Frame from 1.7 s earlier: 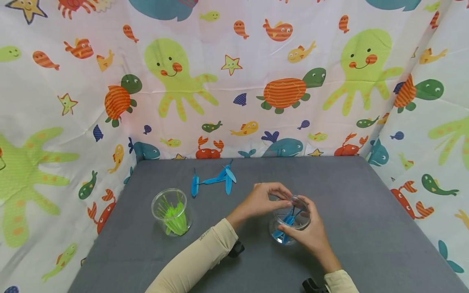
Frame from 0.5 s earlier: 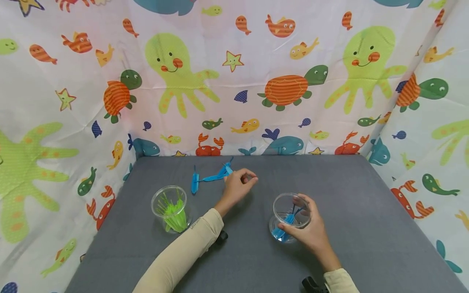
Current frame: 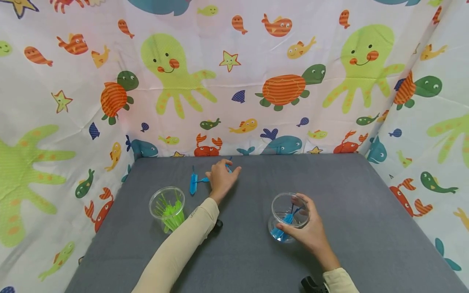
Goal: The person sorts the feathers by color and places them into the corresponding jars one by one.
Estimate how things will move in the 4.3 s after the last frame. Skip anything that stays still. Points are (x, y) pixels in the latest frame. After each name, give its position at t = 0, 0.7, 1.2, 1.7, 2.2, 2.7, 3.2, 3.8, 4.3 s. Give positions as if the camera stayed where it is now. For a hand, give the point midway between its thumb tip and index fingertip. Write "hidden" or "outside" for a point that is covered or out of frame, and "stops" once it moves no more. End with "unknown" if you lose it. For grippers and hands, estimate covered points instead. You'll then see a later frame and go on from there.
pale blue feather: (229, 169) (229, 169) (229, 169) (228, 171) (231, 172) (234, 172) (239, 170) (247, 164) (267, 166)
left hand: (238, 165) (233, 171) (229, 175) (228, 177) (235, 174) (236, 176) (237, 174) (247, 169) (265, 172)

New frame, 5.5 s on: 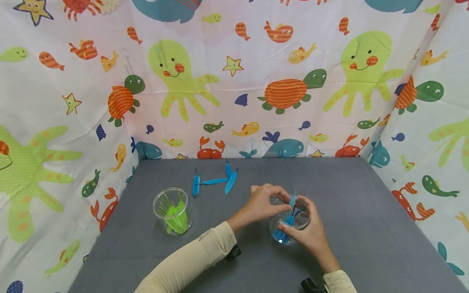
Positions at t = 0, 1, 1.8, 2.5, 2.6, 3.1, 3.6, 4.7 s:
blue feather: (231, 182) hidden (231, 177) (232, 179) (232, 179) (233, 178) (239, 172) (266, 169)
left hand: (292, 203) (261, 180) (234, 176) (233, 178) (234, 179) (234, 180) (238, 178) (267, 177)

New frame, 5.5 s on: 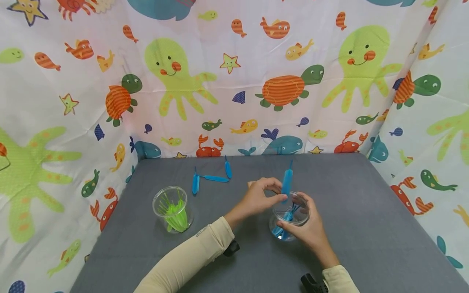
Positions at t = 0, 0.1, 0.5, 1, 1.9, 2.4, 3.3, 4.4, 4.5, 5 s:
blue feather: (287, 184) (291, 188) (291, 216) hidden hidden hidden hidden hidden hidden hidden
blue feather: (228, 169) (228, 169) (228, 169) (228, 169) (228, 169) (228, 167) (227, 165) (262, 160) (266, 160) (280, 169)
left hand: (287, 193) (288, 194) (284, 192) (276, 187) (255, 171) (244, 166) (230, 170) (261, 165) (266, 166) (279, 175)

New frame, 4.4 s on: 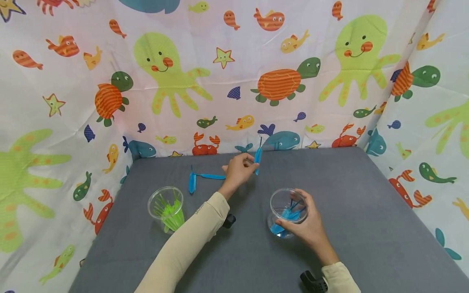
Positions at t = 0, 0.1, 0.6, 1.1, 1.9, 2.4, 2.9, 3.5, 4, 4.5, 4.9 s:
blue feather: (258, 158) (263, 158) (276, 167) (285, 180) hidden hidden hidden hidden hidden hidden hidden
clear jar of green feathers: (168, 210) (168, 210) (168, 210) (168, 210) (168, 210) (168, 210) (168, 210) (168, 210) (155, 208) stops
left hand: (258, 163) (263, 164) (276, 172) (285, 184) (281, 184) (263, 176) (234, 171) (206, 171) (197, 174) (195, 180) (194, 183)

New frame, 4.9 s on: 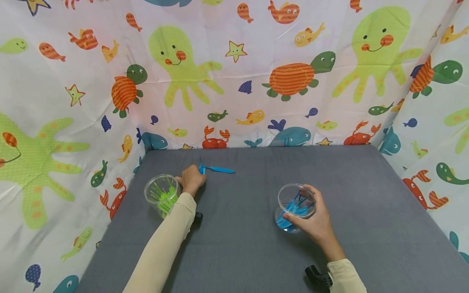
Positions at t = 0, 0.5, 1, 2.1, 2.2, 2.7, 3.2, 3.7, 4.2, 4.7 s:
blue feather: (202, 171) (202, 170) (203, 170) (203, 167) (203, 167) (200, 161) (218, 152) (242, 152) (254, 153) (273, 164)
left hand: (203, 177) (205, 174) (203, 173) (202, 172) (202, 171) (202, 163) (217, 153) (240, 150) (256, 151) (276, 164)

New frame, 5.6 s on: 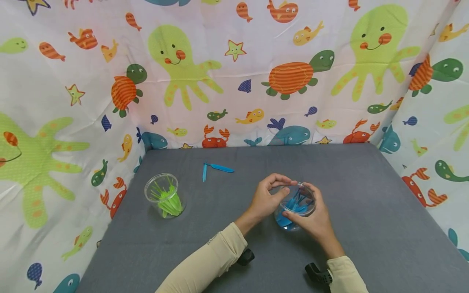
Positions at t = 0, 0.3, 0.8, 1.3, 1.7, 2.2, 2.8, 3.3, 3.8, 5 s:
light blue feather: (204, 173) (204, 173) (204, 173) hidden hidden hidden hidden (209, 166) (217, 161) (268, 164)
blue feather: (221, 168) (221, 168) (221, 168) (221, 168) (221, 168) (221, 168) (221, 168) (224, 168) (229, 165) (237, 176)
left hand: (291, 185) (280, 176) (231, 153) (217, 158) (208, 166) (205, 169) (205, 171) (207, 171) (218, 165) (271, 170)

